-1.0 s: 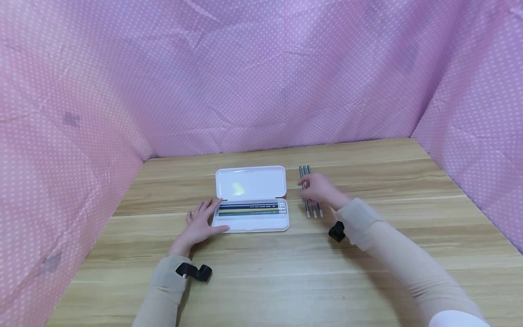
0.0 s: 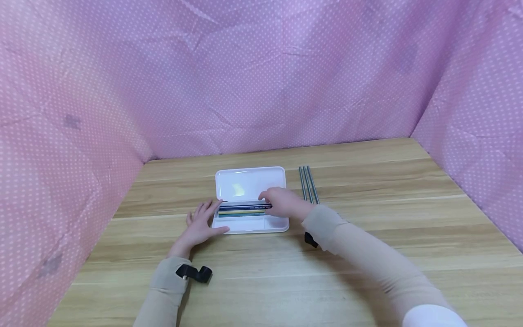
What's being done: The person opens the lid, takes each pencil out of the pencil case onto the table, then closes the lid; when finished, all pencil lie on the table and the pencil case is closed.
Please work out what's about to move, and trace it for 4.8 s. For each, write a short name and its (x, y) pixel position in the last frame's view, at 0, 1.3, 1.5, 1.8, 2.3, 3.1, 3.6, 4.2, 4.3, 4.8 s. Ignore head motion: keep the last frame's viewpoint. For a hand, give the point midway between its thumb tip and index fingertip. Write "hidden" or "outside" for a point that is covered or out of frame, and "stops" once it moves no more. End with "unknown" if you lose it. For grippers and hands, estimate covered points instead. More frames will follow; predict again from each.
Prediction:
yellow pencil: (252, 211) (252, 211) (252, 211) (252, 211) (252, 211) (249, 194) (267, 184) (295, 179) (299, 179) (317, 182)
right hand: (260, 207) (259, 212) (259, 213) (258, 214) (258, 213) (255, 201) (271, 193) (298, 187) (301, 188) (318, 188)

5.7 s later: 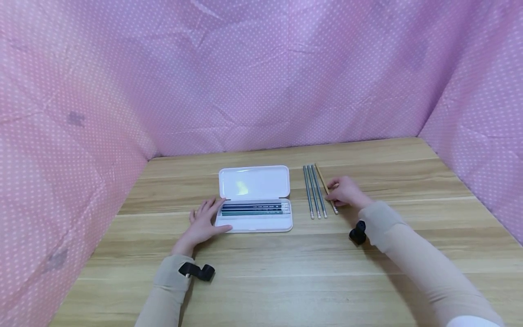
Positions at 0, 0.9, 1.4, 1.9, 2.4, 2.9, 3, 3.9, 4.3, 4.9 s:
right hand: (326, 194) (325, 194) (325, 195) (324, 195) (324, 195) (324, 194) (324, 194) (287, 198) (269, 199) (261, 211)

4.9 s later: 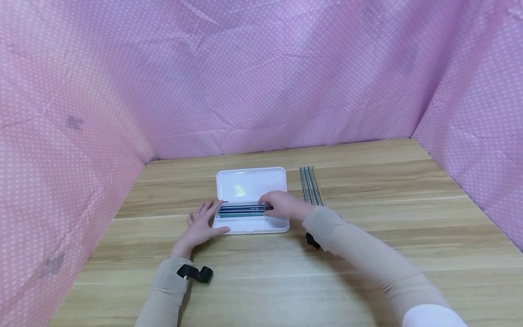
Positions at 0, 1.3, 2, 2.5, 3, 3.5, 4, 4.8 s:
teal striped pencil: (253, 214) (252, 213) (253, 208) (249, 201) (253, 195) (265, 192) (294, 178) (325, 180)
right hand: (259, 211) (260, 213) (260, 211) (257, 208) (259, 206) (270, 203) (295, 187) (325, 186)

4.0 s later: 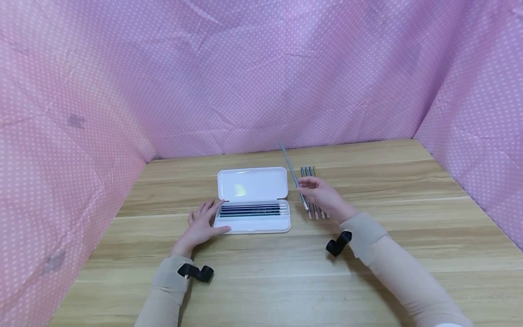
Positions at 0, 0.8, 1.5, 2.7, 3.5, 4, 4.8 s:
teal striped pencil: (295, 178) (326, 180) (332, 187) (327, 190) stops
right hand: (296, 187) (326, 187) (332, 194) (327, 193) (326, 194) (325, 193) (302, 195)

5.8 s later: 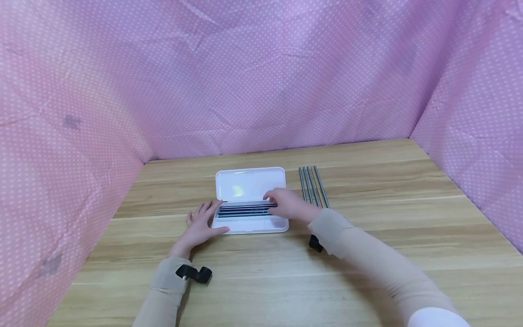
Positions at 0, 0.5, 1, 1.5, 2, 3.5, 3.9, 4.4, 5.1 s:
dark navy striped pencil: (252, 211) (252, 211) (253, 210) (252, 211) (252, 211) (259, 197) (265, 193) (282, 191) (304, 185)
right hand: (263, 207) (260, 209) (259, 212) (260, 213) (259, 213) (264, 206) (271, 203) (286, 201) (308, 195)

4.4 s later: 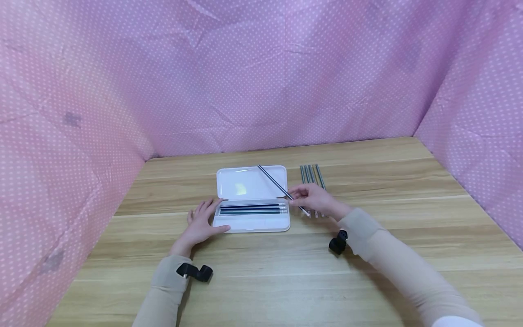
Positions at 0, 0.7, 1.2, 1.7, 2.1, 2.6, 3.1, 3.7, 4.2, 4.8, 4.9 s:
dark navy striped pencil: (284, 190) (305, 184) (321, 181) (335, 185) (334, 185) (333, 186) (332, 188) stops
right hand: (288, 199) (309, 194) (327, 191) (335, 193) (335, 196) (333, 193) stops

